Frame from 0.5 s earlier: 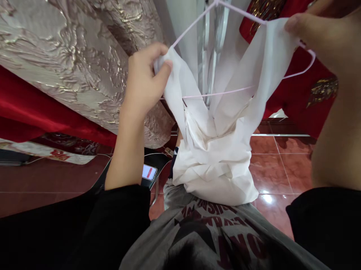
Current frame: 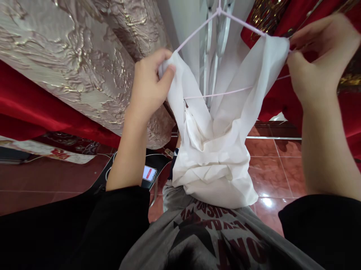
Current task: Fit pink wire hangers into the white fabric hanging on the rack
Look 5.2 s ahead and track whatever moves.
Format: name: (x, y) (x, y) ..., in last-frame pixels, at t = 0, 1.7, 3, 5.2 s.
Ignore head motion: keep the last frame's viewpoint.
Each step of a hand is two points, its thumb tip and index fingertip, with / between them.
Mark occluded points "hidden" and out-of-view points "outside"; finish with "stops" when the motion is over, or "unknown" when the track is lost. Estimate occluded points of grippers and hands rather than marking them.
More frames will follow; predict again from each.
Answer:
pink wire hanger: (219, 94) (203, 99) (208, 101) (221, 95)
left hand: (172, 70)/(176, 66) (171, 90)/(176, 92) (174, 91)/(177, 96) (179, 66)/(188, 63)
right hand: (297, 58)/(288, 42) (243, 96)/(279, 76) (303, 62)/(292, 48) (253, 95)/(247, 91)

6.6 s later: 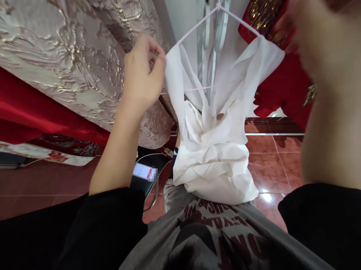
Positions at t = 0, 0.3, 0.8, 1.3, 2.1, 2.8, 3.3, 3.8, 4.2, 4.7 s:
pink wire hanger: (212, 88) (208, 89) (207, 103) (206, 102) (207, 101) (207, 101) (204, 100) (211, 96) (213, 96) (214, 95)
white sleeveless top: (214, 146) (214, 146) (213, 150) (212, 151) (212, 150) (212, 152) (210, 151) (218, 147) (218, 148) (222, 147)
left hand: (165, 65)/(163, 56) (170, 82)/(163, 68) (185, 106)/(183, 106) (171, 107)/(171, 109) (181, 97)/(178, 96) (136, 72)/(142, 67) (156, 92)/(169, 96) (167, 93)/(179, 101) (168, 94)/(178, 101) (164, 90)/(175, 101)
right hand: (277, 24)/(267, 45) (214, 93)/(211, 92) (216, 107)/(209, 105) (214, 104)/(209, 104) (215, 104)/(210, 104) (216, 104)/(211, 103) (212, 104)/(207, 102) (248, 97)/(264, 86) (257, 85)/(259, 101) (331, 26)/(324, 19)

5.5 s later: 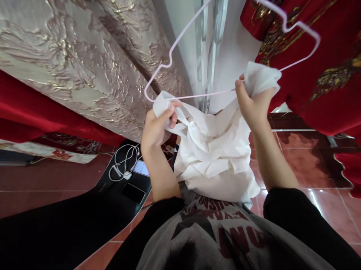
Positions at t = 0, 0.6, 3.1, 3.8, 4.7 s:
pink wire hanger: (223, 92) (222, 92) (217, 82) (212, 89) (209, 93)
left hand: (173, 106)/(178, 108) (127, 77)/(139, 74) (169, 73)/(167, 63) (125, 81)/(119, 73) (173, 86)/(177, 90)
right hand: (239, 79)/(239, 78) (238, 81)/(238, 81) (246, 54)/(245, 62) (219, 89)/(215, 92) (243, 95)/(251, 89)

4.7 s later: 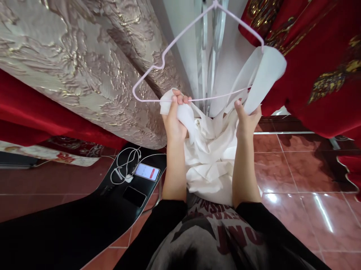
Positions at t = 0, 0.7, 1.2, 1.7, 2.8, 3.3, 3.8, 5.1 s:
pink wire hanger: (209, 98) (211, 98) (218, 96) (215, 95) (222, 97) (219, 97) (218, 90) (219, 90)
left hand: (174, 92)/(178, 95) (171, 90)/(176, 93) (176, 92)/(180, 93) (179, 94)/(182, 93) (141, 91)/(134, 77) (173, 57)/(181, 49) (164, 63)/(173, 54) (173, 63)/(177, 56)
right hand: (241, 100)/(249, 94) (301, 24)/(299, 33) (264, 85)/(264, 93) (230, 86)/(226, 80) (234, 86)/(236, 84) (229, 90)/(230, 82) (302, 75)/(288, 89) (263, 111)/(255, 108)

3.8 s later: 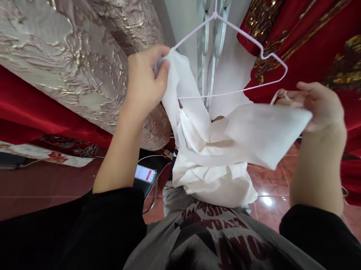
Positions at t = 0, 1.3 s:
left hand: (166, 67)/(175, 60) (175, 68)/(179, 62)
right hand: (294, 84)/(282, 97) (259, 116)/(251, 112)

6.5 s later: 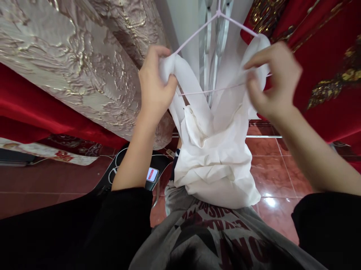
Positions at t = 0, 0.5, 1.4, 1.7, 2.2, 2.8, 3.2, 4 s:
pink wire hanger: (217, 90) (206, 99) (204, 102) (201, 101) (206, 103) (206, 106) (205, 105) (215, 105)
white sleeveless top: (215, 150) (215, 151) (215, 154) (217, 153) (220, 149) (220, 152) (224, 150) (216, 160)
left hand: (174, 78)/(172, 60) (163, 76)/(160, 57) (157, 105)/(157, 98) (186, 101)/(174, 84) (189, 95)/(188, 98) (189, 96)/(188, 101) (188, 96)/(187, 100) (193, 97)/(192, 100)
right hand: (247, 80)/(239, 71) (209, 100)/(205, 99) (205, 103)/(202, 104) (202, 102)/(199, 102) (246, 102)/(272, 86) (264, 102)/(258, 117) (283, 50)/(274, 60) (241, 105)/(246, 86)

